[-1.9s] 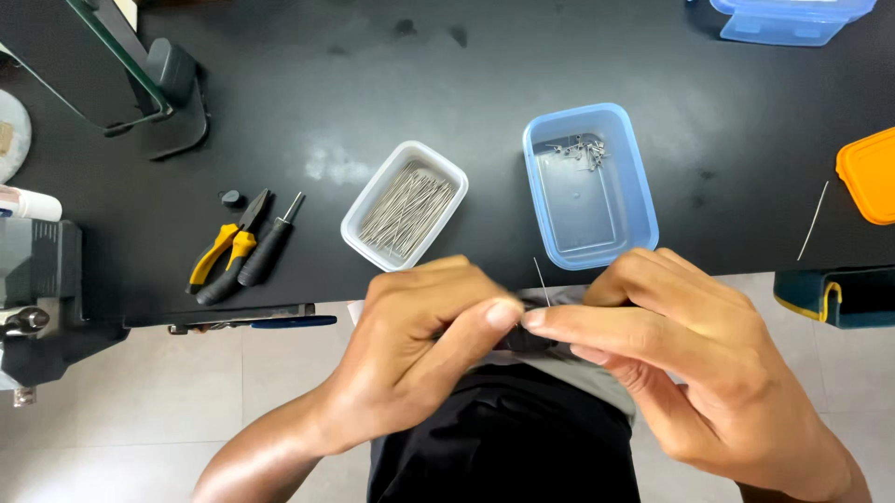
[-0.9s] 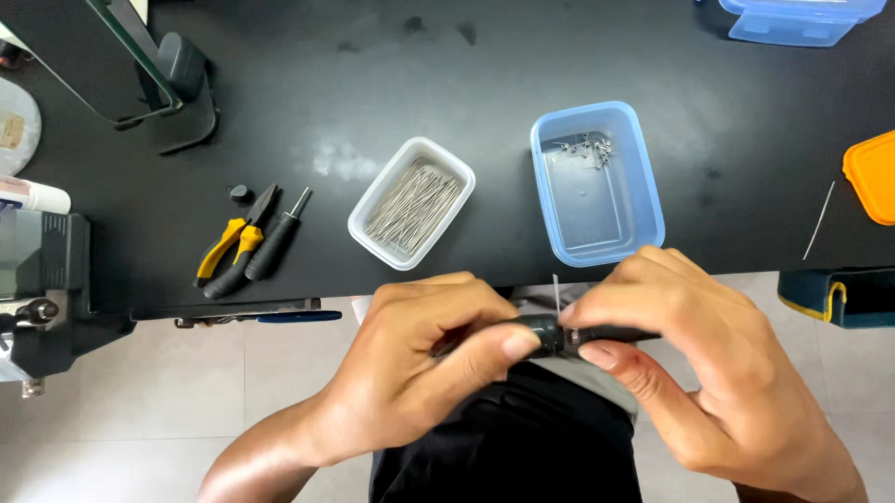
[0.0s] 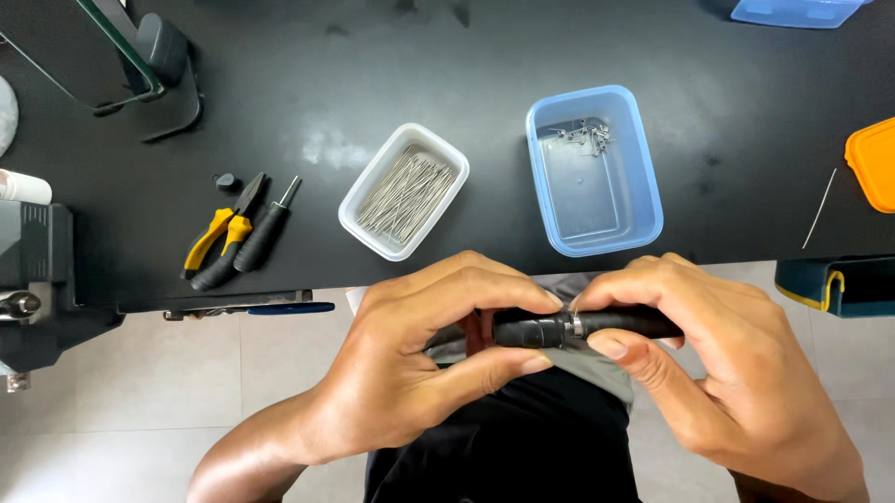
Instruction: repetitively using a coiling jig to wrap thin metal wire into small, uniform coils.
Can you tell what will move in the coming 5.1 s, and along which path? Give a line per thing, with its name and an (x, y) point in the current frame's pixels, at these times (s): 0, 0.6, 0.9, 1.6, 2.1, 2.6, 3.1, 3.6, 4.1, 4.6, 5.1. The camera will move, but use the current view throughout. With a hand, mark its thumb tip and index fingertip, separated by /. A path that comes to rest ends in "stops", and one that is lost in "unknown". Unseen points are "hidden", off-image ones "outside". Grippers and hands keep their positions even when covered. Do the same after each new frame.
black-handled coiling mandrel: (621, 323) (651, 232) (603, 229) (567, 259) (586, 283) (615, 298) (607, 321) (596, 350) (629, 346) (613, 356) (622, 327)
black cylindrical coil winder: (530, 330) (384, 204) (390, 230) (446, 276) (486, 288) (546, 297) (534, 341) (535, 352) (531, 345) (527, 342) (528, 331)
thin metal wire: hidden hidden hidden (506, 301) (544, 283) (558, 266) (543, 285) (553, 295) (574, 329) (571, 344) (568, 334)
left hand: (541, 366)/(548, 307) (410, 197)/(389, 190) (412, 186)/(405, 201) (517, 280)/(506, 289) (502, 314)/(518, 244) (523, 285)/(506, 319) (517, 327)/(503, 355) (509, 353)/(501, 368) (535, 373)/(525, 336) (529, 363)/(525, 344) (528, 354)/(546, 297)
right hand: (605, 339)/(587, 308) (625, 231)/(630, 215) (580, 232)/(586, 216) (548, 274)/(542, 247) (532, 297)/(568, 266) (569, 305)/(593, 274) (594, 336)/(559, 318) (604, 355)/(564, 332) (610, 357)/(582, 322) (614, 369)/(581, 335) (601, 343)/(592, 303)

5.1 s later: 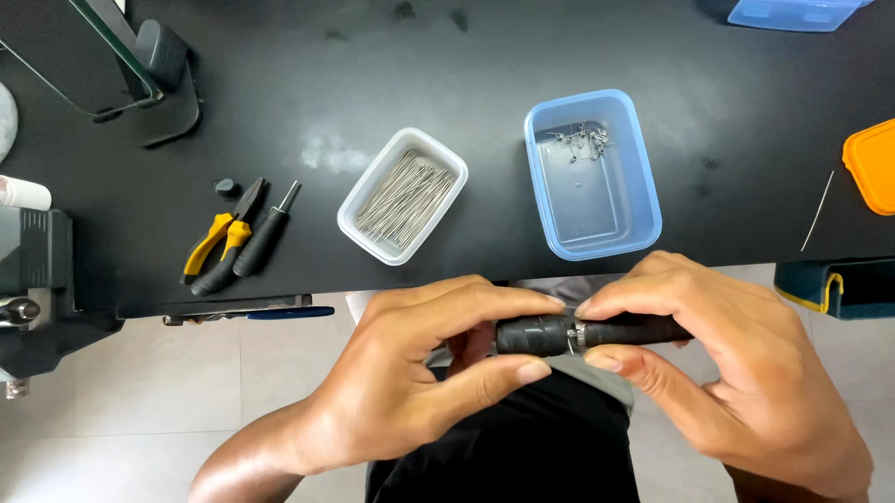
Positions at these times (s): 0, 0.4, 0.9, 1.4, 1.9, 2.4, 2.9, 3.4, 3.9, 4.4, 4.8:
black-handled coiling mandrel: (626, 331) (671, 228) (569, 251) (583, 297) (604, 312) (610, 323) (616, 337) (625, 354) (624, 359) (633, 320) (668, 235)
black cylindrical coil winder: (533, 335) (389, 216) (429, 290) (460, 322) (529, 313) (527, 355) (534, 360) (533, 360) (529, 358) (519, 327) (385, 207)
thin metal wire: hidden hidden (497, 283) (537, 304) (555, 277) (542, 294) (552, 302) (573, 355) (573, 357) (562, 333) hidden
left hand: (532, 359)/(550, 302) (411, 205)/(404, 190) (503, 272)/(499, 281) (528, 316)/(528, 305) (510, 276)/(481, 333) (526, 361)/(504, 333) (514, 347)/(502, 370) (528, 379)/(524, 357) (537, 382)/(549, 347) (519, 339)/(531, 298) (410, 200)/(392, 187)
right hand: (605, 348)/(596, 307) (638, 230)/(649, 213) (546, 262)/(553, 233) (547, 311)/(555, 288) (568, 312)/(587, 297) (589, 348)/(543, 328) (597, 357)/(563, 336) (624, 376)/(570, 333) (613, 372)/(586, 346) (611, 334)/(602, 296) (638, 236)/(647, 219)

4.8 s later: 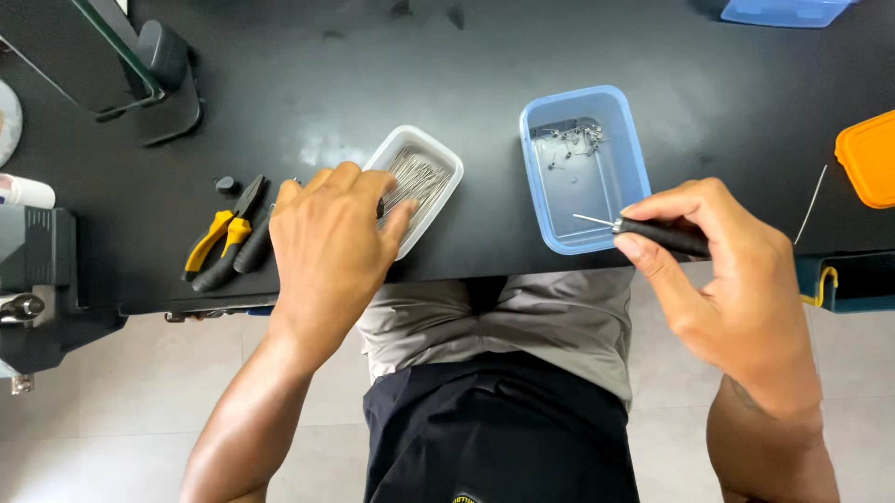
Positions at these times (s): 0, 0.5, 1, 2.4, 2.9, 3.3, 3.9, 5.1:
black-handled coiling mandrel: (659, 235) (582, 235) (582, 231) (591, 306) (607, 321) (606, 325) (605, 331) (612, 349)
black cylindrical coil winder: (380, 208) (411, 251) (380, 254) (511, 304) (527, 318) (525, 354) (517, 338) (512, 362)
thin metal wire: hidden hidden hidden (549, 312) (566, 331) (536, 298) (556, 336) (558, 351)
left hand: (405, 201)/(387, 189) (444, 208)/(444, 214) (430, 217)/(425, 227) (520, 337)/(552, 254) (515, 339)/(529, 327) (504, 344)/(501, 343) (513, 357)/(507, 334) (529, 385)/(545, 338)
right hand: (630, 236)/(639, 219) (560, 244)/(569, 215) (554, 246)/(569, 211) (551, 321)/(578, 286) (581, 345)/(569, 259) (590, 350)/(549, 331) (584, 352)/(562, 306) (598, 370)/(585, 330)

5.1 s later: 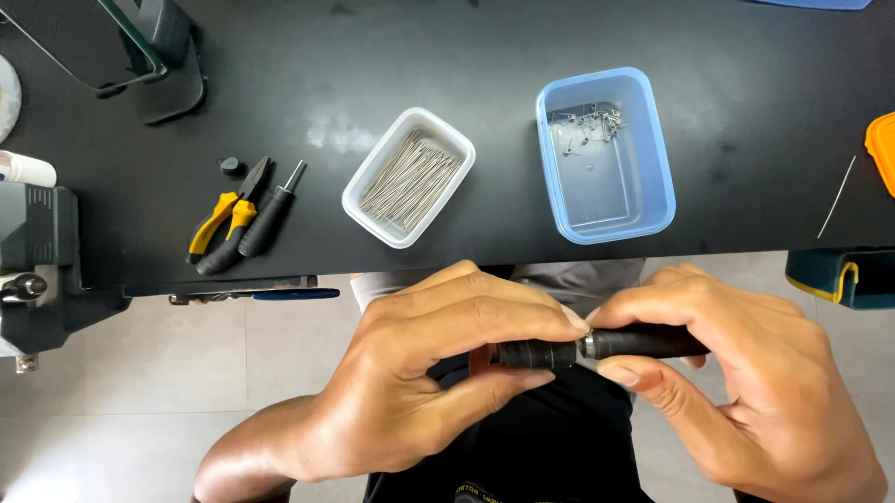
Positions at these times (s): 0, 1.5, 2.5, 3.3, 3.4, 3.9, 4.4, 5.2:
black-handled coiling mandrel: (636, 342) (595, 251) (626, 284) (621, 291) (607, 304) (593, 322) (610, 305) (631, 285)
black cylindrical coil winder: (536, 354) (455, 290) (552, 282) (542, 303) (540, 306) (538, 315) (551, 327) (540, 292)
thin metal wire: hidden (537, 263) (583, 239) (583, 341) (575, 339) (572, 315) (569, 290) (575, 294)
left hand: (553, 378)/(572, 330) (528, 277)/(522, 282) (534, 256)/(505, 311) (548, 326)/(551, 277) (548, 328)/(552, 281) (539, 330)/(533, 308) (548, 347)/(537, 307) (546, 313)/(554, 268)
right hand: (622, 363)/(606, 322) (564, 266)/(573, 231) (591, 291)/(614, 271) (605, 307)/(567, 252) (608, 312)/(557, 281) (609, 319)/(555, 288) (618, 328)/(558, 307) (617, 294)/(607, 272)

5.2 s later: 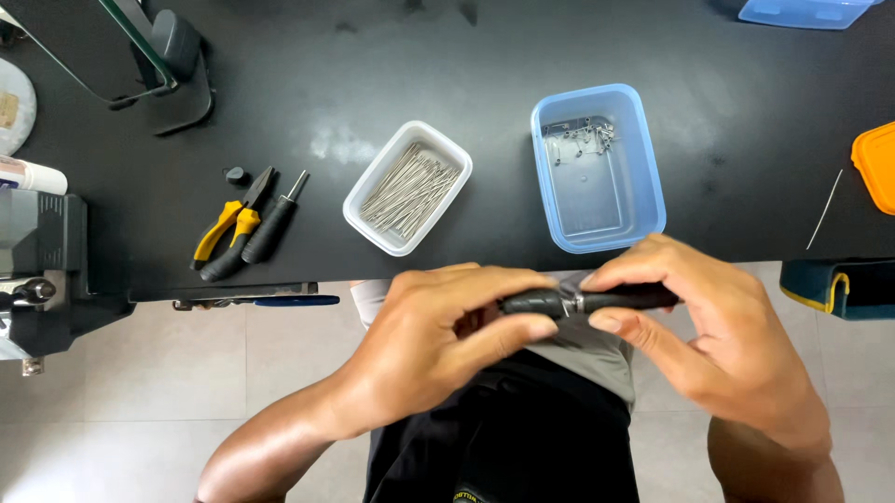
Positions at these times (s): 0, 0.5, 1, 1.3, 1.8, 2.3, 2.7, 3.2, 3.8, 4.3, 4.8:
black-handled coiling mandrel: (622, 298) (651, 236) (580, 258) (589, 271) (602, 292) (629, 298) (620, 308) (607, 324) (635, 272) (655, 263) (717, 262)
black cylindrical coil winder: (533, 303) (384, 203) (450, 282) (469, 300) (533, 295) (549, 294) (536, 328) (540, 316) (566, 264) (580, 242) (653, 191)
yellow and black pliers: (239, 219) (239, 219) (239, 219) (239, 219) (239, 219) (239, 219) (239, 219) (239, 219) (238, 219) (258, 236) (532, 311)
thin metal wire: (566, 306) (503, 167) stops
thin metal wire: hidden hidden (531, 261) (542, 283) (559, 292) (605, 287) (549, 285) (573, 360) (586, 306) (588, 293) (621, 256)
left hand: (539, 324)/(547, 281) (404, 191)/(390, 199) (519, 275)/(507, 281) (536, 293)/(524, 294) (535, 322)/(561, 245) (548, 315)/(561, 287) (532, 331)/(525, 306) (546, 334)/(562, 315) (242, 237)/(235, 199) (255, 246)/(272, 194) (537, 305)/(543, 255)
right hand: (609, 306)/(599, 285) (617, 238)/(626, 224) (552, 272)/(566, 238) (567, 286)/(568, 257) (552, 304)/(587, 274) (589, 312)/(595, 268) (599, 328)/(554, 310) (601, 330)/(551, 287) (619, 284)/(583, 244) (630, 270)/(603, 226) (686, 237)/(687, 196)

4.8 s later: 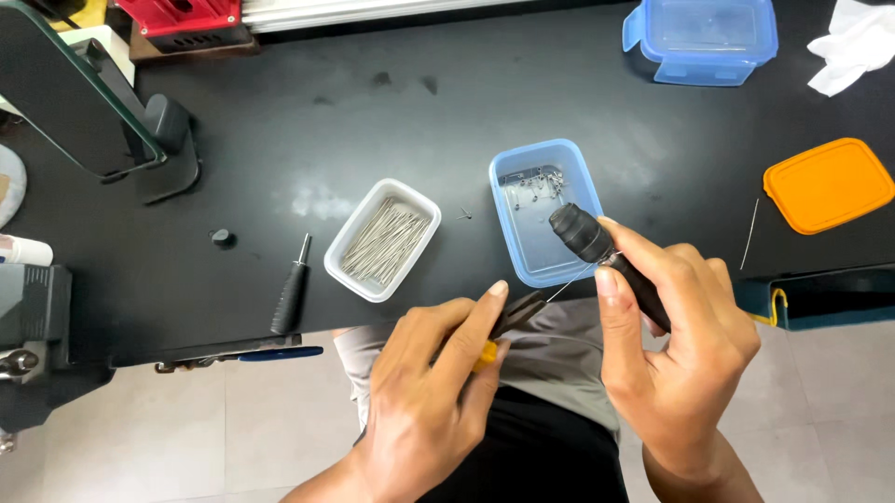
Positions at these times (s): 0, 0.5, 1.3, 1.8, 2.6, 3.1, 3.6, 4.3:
black-handled coiling mandrel: (639, 288) (636, 294) (634, 324) (615, 314) (533, 305) (533, 323) (543, 346) (570, 338)
black cylindrical coil winder: (580, 232) (579, 236) (577, 269) (562, 266) (476, 307) (471, 332) (476, 353) (484, 348)
yellow and black pliers: (488, 344) (491, 341) (480, 378) (294, 307) (284, 282) (282, 275) stops
thin metal wire: (562, 289) (569, 286) (569, 317) (551, 315) (498, 337) (504, 356) (509, 365) (517, 352)
left hand: (498, 339)/(497, 293) (494, 329)/(511, 294) (511, 391)/(526, 372) (323, 308)/(304, 280) (330, 281)/(305, 256) (478, 354)/(475, 312) (486, 381)/(481, 323) (492, 369)/(501, 332)
right hand: (611, 268)/(610, 234) (604, 270)/(609, 236) (608, 311)/(613, 267) (589, 302)/(587, 264) (521, 313)/(492, 285) (525, 332)/(494, 283) (536, 350)/(493, 316) (547, 356)/(544, 332)

